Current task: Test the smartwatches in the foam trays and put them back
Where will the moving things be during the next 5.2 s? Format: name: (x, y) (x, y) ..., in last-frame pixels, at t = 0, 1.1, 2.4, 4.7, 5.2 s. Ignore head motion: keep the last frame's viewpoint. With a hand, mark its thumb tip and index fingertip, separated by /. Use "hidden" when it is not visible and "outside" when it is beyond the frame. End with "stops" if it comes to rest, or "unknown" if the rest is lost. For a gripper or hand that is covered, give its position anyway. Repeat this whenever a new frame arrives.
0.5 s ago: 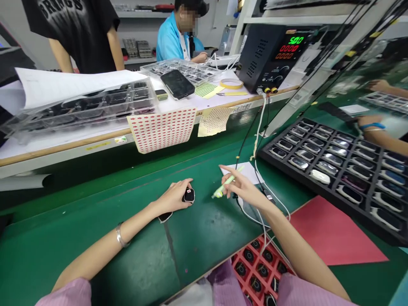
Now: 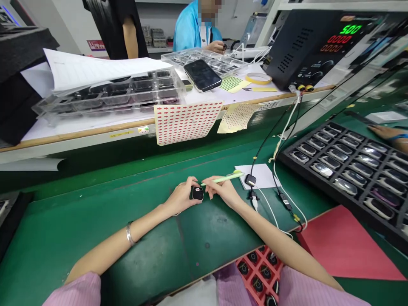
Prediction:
light green pen: (222, 178) (217, 184) (192, 215) hidden (231, 215)
smartwatch with dark screen: (197, 193) (196, 193) (182, 201) hidden hidden
left hand: (200, 201)/(199, 184) (187, 213)/(178, 194) (180, 223)/(173, 199) unknown
right hand: (206, 179)/(204, 184) (198, 183)/(198, 184) (179, 200)/(180, 198) unknown

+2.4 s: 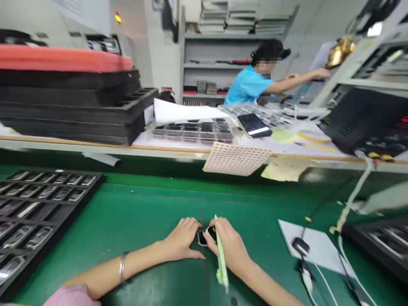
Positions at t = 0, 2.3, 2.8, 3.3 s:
light green pen: (221, 253) hidden (269, 272) (263, 260)

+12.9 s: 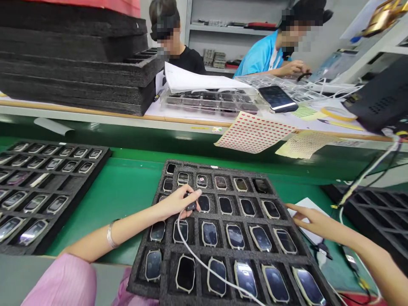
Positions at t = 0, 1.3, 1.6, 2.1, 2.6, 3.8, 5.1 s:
black watch charger with white cable: (191, 203) (190, 225) hidden hidden hidden (201, 198) hidden
silver smartwatch: (184, 178) (199, 197) (198, 198) (197, 199) (197, 199) (188, 179) (188, 179)
silver smartwatch: (202, 181) (202, 181) (202, 181) (202, 181) (202, 181) (203, 181) (202, 200)
small red and white sticker: (202, 179) (202, 179) (202, 179) (202, 179) (202, 179) (202, 179) (201, 203)
left hand: (203, 194)/(195, 198) (206, 216)/(206, 200) (203, 203)/(200, 207) (203, 205)/(199, 208) (203, 203)/(201, 206) (212, 204)/(208, 198) (206, 205)/(205, 208)
right hand: (293, 206)/(286, 205) (204, 203)/(197, 191) (201, 205)/(194, 191) (199, 206)/(193, 191) (197, 209)/(194, 190) (203, 185)/(203, 181) (205, 207)/(200, 193)

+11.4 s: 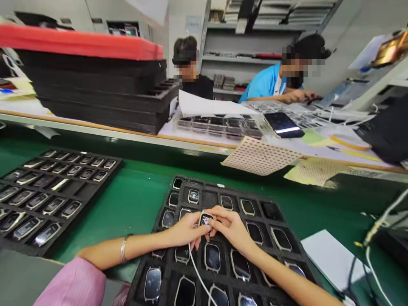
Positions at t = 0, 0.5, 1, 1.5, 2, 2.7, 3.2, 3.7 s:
silver smartwatch: (207, 220) (206, 223) (204, 224) (204, 228) (203, 230) (205, 238) (208, 236) (209, 237)
small red and white sticker: hidden (206, 222) hidden hidden hidden hidden (214, 191) (217, 168)
left hand: (214, 226)/(212, 226) (212, 232)/(211, 229) (212, 234)/(210, 231) (209, 240)/(206, 237) (209, 243)/(203, 240) (210, 253)/(205, 251) (211, 248)/(202, 245) (212, 249)/(203, 244)
right hand: (208, 221)/(203, 214) (209, 222)/(203, 215) (212, 225)/(207, 222) (210, 226)/(210, 229) (211, 230)/(207, 235) (217, 249)/(204, 254) (214, 189)/(214, 188) (214, 165)/(216, 169)

